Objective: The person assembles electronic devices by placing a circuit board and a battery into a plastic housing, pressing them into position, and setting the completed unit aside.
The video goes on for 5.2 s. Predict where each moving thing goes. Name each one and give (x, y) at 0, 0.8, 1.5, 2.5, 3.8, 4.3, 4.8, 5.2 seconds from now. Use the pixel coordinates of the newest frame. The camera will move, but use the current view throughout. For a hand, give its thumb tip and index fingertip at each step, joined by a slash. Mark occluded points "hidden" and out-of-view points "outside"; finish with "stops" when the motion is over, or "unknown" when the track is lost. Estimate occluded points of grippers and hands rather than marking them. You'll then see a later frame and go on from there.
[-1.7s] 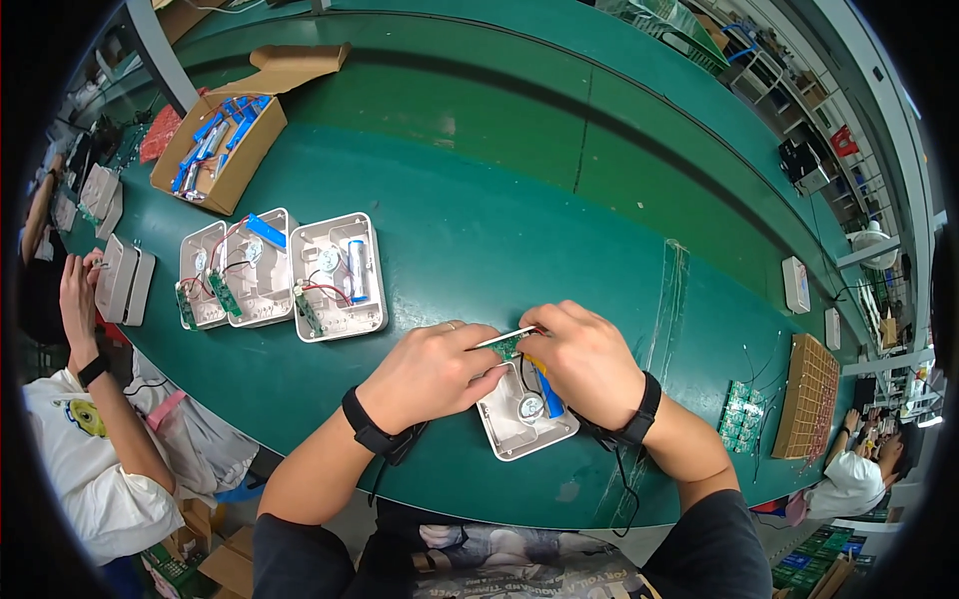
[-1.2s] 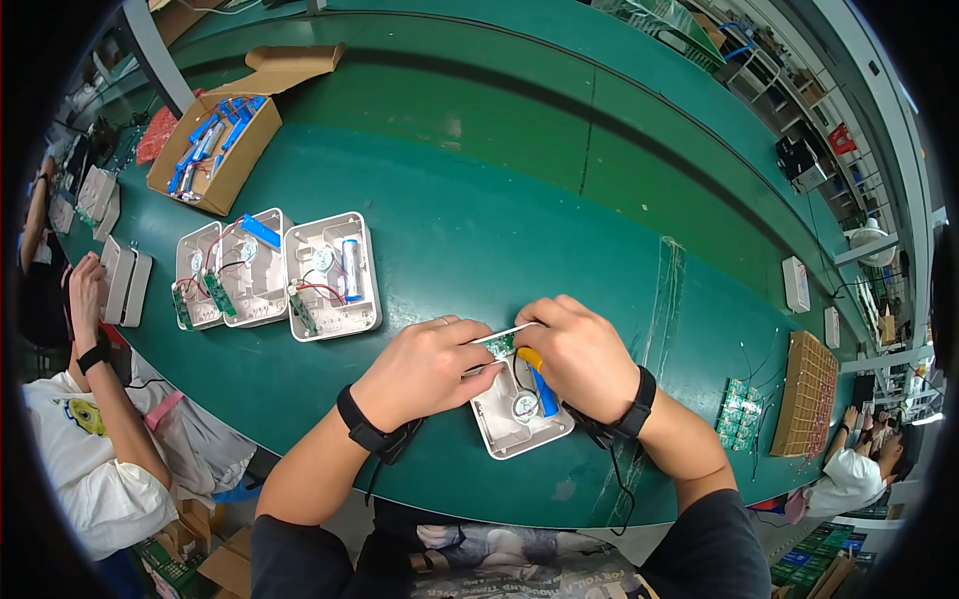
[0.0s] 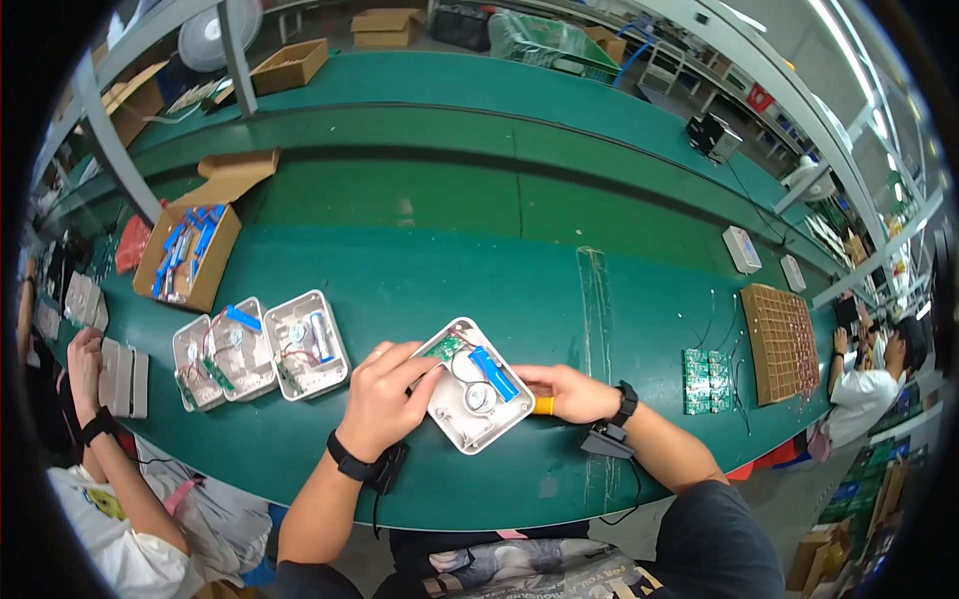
white plastic housing: (472, 385) (547, 370) (499, 362) (601, 199) (640, 203) stops
white plastic housing: (306, 344) (306, 344) (306, 344) (342, 330) (453, 357) (468, 361) (472, 394) (470, 376)
green circuit board: (447, 349) (448, 353) (455, 350) (610, 186) hidden hidden hidden hidden
green circuit board: (286, 376) (286, 376) (286, 376) hidden (421, 346) (445, 345) (460, 343) (484, 293)
blue battery: (493, 374) (572, 353) (519, 347) (619, 203) (653, 207) stops
blue battery: (322, 337) (322, 337) (322, 337) hidden (493, 368) (499, 308) (512, 304) (512, 304)
left hand: (439, 377)/(437, 367) (435, 375)/(435, 365) (441, 369)/(441, 359) (377, 356)/(378, 325) (428, 356)/(420, 334) (430, 350)/(425, 335) (444, 368)/(419, 334) (446, 379)/(413, 323)
right hand: (515, 401)/(491, 379) (506, 410)/(486, 388) (516, 403)/(497, 385) (615, 208)/(608, 197) (479, 388)/(472, 372) (501, 324)/(488, 305) (490, 359)/(481, 347) (503, 327)/(500, 310)

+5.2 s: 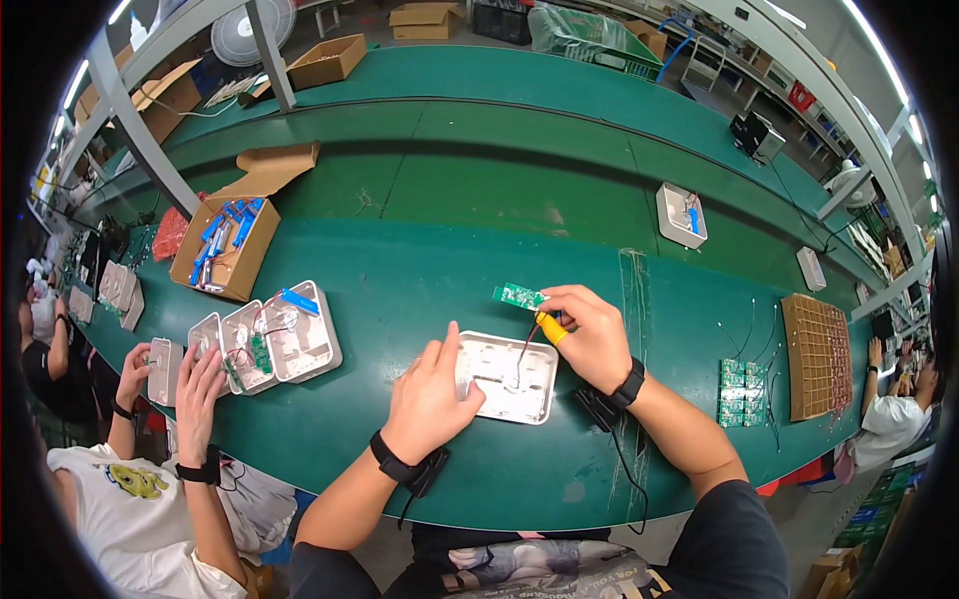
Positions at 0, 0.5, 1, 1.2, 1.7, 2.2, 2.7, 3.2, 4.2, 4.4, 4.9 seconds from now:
white plastic housing: (503, 377) (521, 407) (521, 409) (514, 409) (508, 408) (509, 407) (496, 381) (490, 371) (494, 385) stops
green circuit board: (520, 297) (484, 374) (494, 371) (492, 371) (488, 370) (489, 370) (475, 350) (468, 348) (474, 356) stops
blue battery: (546, 312) (546, 312) (546, 312) (546, 312) (546, 312) (546, 312) (546, 312) (546, 312) (533, 347) (528, 346) (510, 375)
left hand: (479, 379)/(449, 322) (494, 388)/(487, 356) (492, 388)/(485, 382) (490, 387)/(481, 383) (487, 387)/(477, 379) (483, 386)/(478, 381) (466, 376)/(461, 373) stops
right hand: (539, 330)/(537, 312) (522, 372)/(514, 363) (527, 378)/(519, 367) (526, 378)/(518, 366) (524, 380)/(519, 369) (519, 374)/(514, 367) (525, 366)/(520, 349) (501, 390)/(508, 357) (538, 347)/(531, 331) (531, 345)/(522, 330) (525, 379)/(510, 356)

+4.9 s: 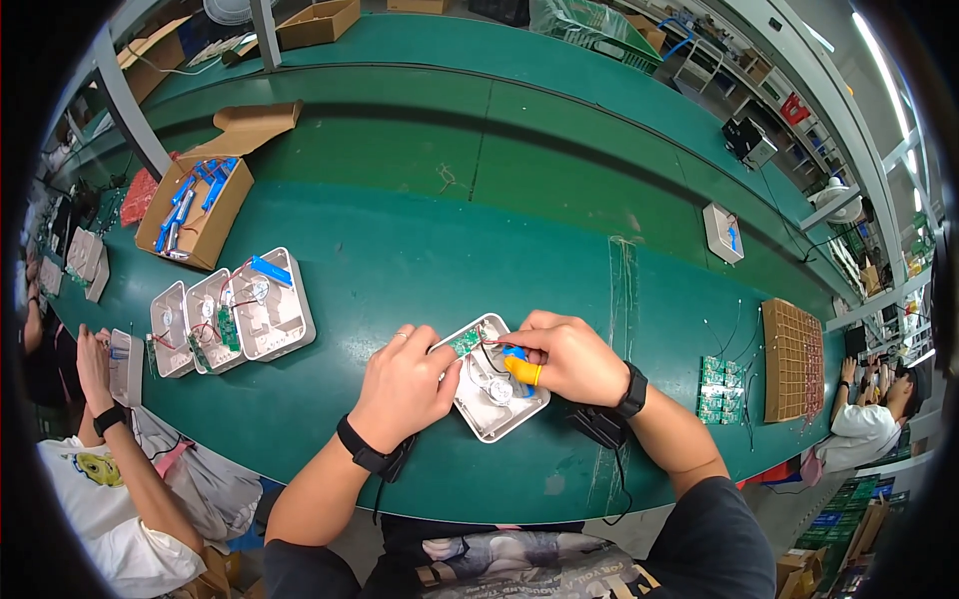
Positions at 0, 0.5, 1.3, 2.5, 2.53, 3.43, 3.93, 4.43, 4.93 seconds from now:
white plastic housing: (493, 379) (490, 377) (543, 272) (639, 196) stops
white plastic housing: (273, 305) (273, 305) (272, 303) (465, 347) (465, 346) (485, 360) (485, 360) (485, 360) (467, 353)
white plastic housing: (216, 320) (216, 320) (216, 320) (377, 290) (378, 289) (295, 298) stops
green circuit board: (228, 328) (228, 328) (228, 328) (443, 361) (451, 362) (454, 335) (459, 355) (482, 352) (484, 322)
green circuit board: (199, 352) (199, 352) (199, 352) (337, 311) (338, 311) (277, 333) stops
blue battery: (520, 370) (513, 371) (568, 284) (653, 201) stops
blue battery: (271, 271) (271, 271) (271, 271) (500, 326) (500, 326) (538, 303) (545, 304) stops
blue battery: hidden hidden hidden (404, 296) (404, 296) (311, 287) stops
left hand: (454, 363)/(446, 364) (452, 360)/(444, 362) (329, 320)/(341, 285) (414, 337)/(410, 321) (418, 342)/(415, 326) (440, 347)/(429, 344) (447, 346)/(445, 339) (450, 371)/(446, 357) (437, 347)/(420, 315)
right hand: (514, 367)/(499, 342) (505, 369)/(496, 340) (541, 331)/(549, 327) (498, 333)/(496, 300) (503, 331)/(499, 299) (518, 318)/(510, 289) (501, 351)/(494, 337) (498, 370)/(490, 357) (510, 339)/(509, 327)

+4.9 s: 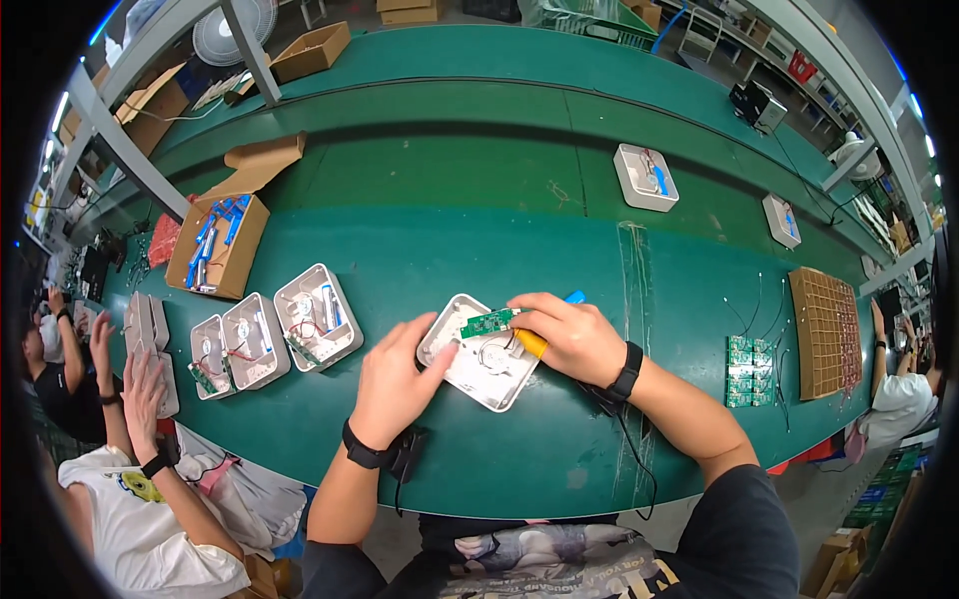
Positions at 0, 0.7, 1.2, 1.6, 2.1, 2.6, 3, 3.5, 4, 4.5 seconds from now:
white plastic housing: (479, 353) (499, 372) (502, 378) (500, 380) (495, 393) (495, 394) (495, 386) (498, 381) (492, 380) (498, 389)
green circuit board: (489, 322) (520, 367) (524, 370) (511, 364) (508, 380) (505, 395) (504, 377) (508, 370) (501, 361) (496, 346)
left hand: (452, 350)/(434, 320) (472, 389)/(458, 365) (465, 403)/(459, 390) (466, 400)/(455, 393) (464, 400)/(455, 398) (464, 398)/(454, 397) (465, 398)/(454, 394) (462, 380)/(448, 364) (461, 370)/(452, 342) (468, 375)/(462, 345)
right hand: (522, 336)/(518, 325) (548, 366)/(543, 358) (551, 368)/(543, 359) (545, 376)/(536, 350) (486, 401)/(465, 376) (491, 403)/(466, 375) (520, 388)/(492, 353) (546, 364)/(525, 348) (545, 371)/(529, 357) (531, 355)/(525, 342)

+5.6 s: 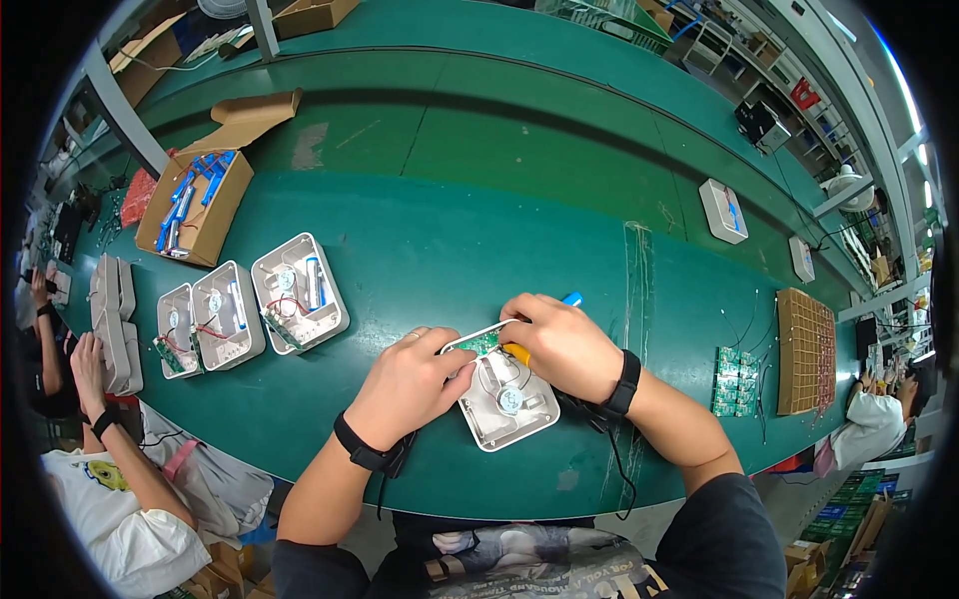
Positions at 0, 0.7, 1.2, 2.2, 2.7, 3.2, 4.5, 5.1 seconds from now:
white plastic housing: (502, 389) (509, 366) (488, 368) (510, 372) (489, 372) (475, 374) (638, 177) (638, 177)
white plastic housing: (298, 294) (298, 294) (298, 294) (298, 294) (298, 294) (298, 294) (453, 315) (455, 338)
green circuit board: (479, 346) (467, 328) (466, 329) (465, 331) (465, 329) (468, 329) hidden hidden
green circuit board: (280, 331) (280, 331) (280, 331) (280, 331) (280, 331) (280, 331) (412, 320) (416, 326)
blue battery: (569, 301) (569, 301) (569, 301) (535, 311) (515, 354) (502, 358) (665, 182) (665, 182)
blue battery: (316, 283) (316, 283) (316, 283) (316, 283) (316, 283) (316, 283) (465, 327) (493, 349)
left hand: (466, 369)/(465, 361) (457, 356)/(450, 351) (455, 358)/(452, 350) (455, 356)/(450, 352) (458, 355)/(453, 350) (457, 354)/(452, 337) (416, 319)/(399, 311) (426, 323)/(408, 322)
right hand: (516, 347)/(505, 338) (528, 359)/(522, 328) (500, 379)/(501, 350) (530, 316)/(521, 287) (517, 349)/(503, 324) (544, 395)/(532, 368) (476, 355)/(462, 327) (499, 360)/(481, 346)

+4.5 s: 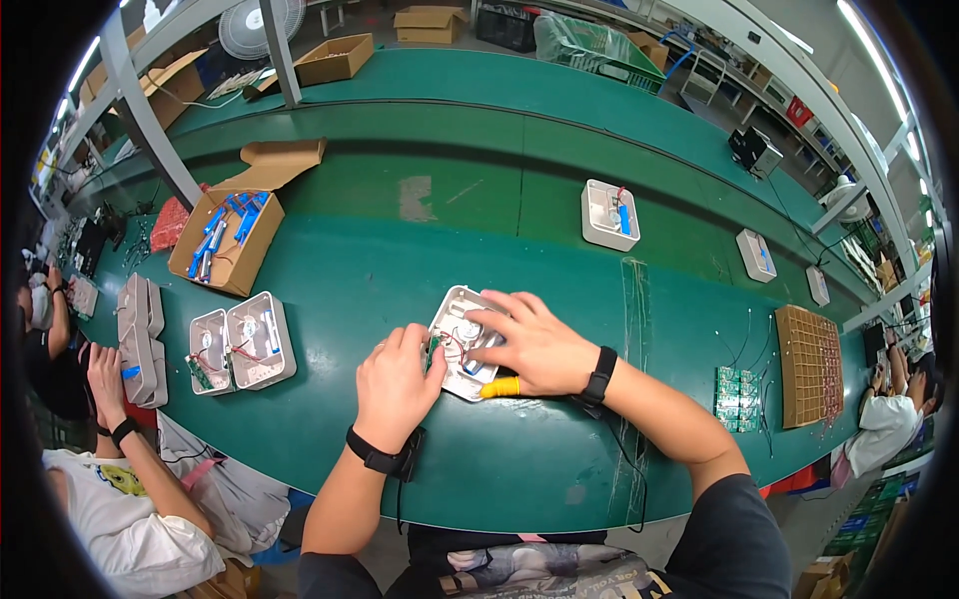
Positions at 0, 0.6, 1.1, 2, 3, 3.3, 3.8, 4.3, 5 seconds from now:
white plastic housing: (469, 343) (471, 358) (475, 363) (475, 363) (475, 367) (490, 373) (500, 381) (509, 383) (497, 386)
green circuit board: (433, 349) (439, 354) (458, 332) (453, 337) (446, 349) (452, 358) (462, 367) stops
blue battery: (479, 356) (505, 374) (530, 319) (524, 299) stops
left hand: (435, 350)/(421, 343) (445, 354)/(428, 352) (441, 344)/(436, 340) (435, 339)/(435, 331) (452, 368)/(436, 331) (456, 372)/(446, 347) (466, 378)/(458, 364) stops
right hand: (490, 383)/(477, 358) (510, 386)/(494, 373) (503, 297)/(492, 296) (489, 351)/(468, 339) (485, 344)/(476, 333) (491, 352)/(477, 343) (499, 362)/(487, 352) stops

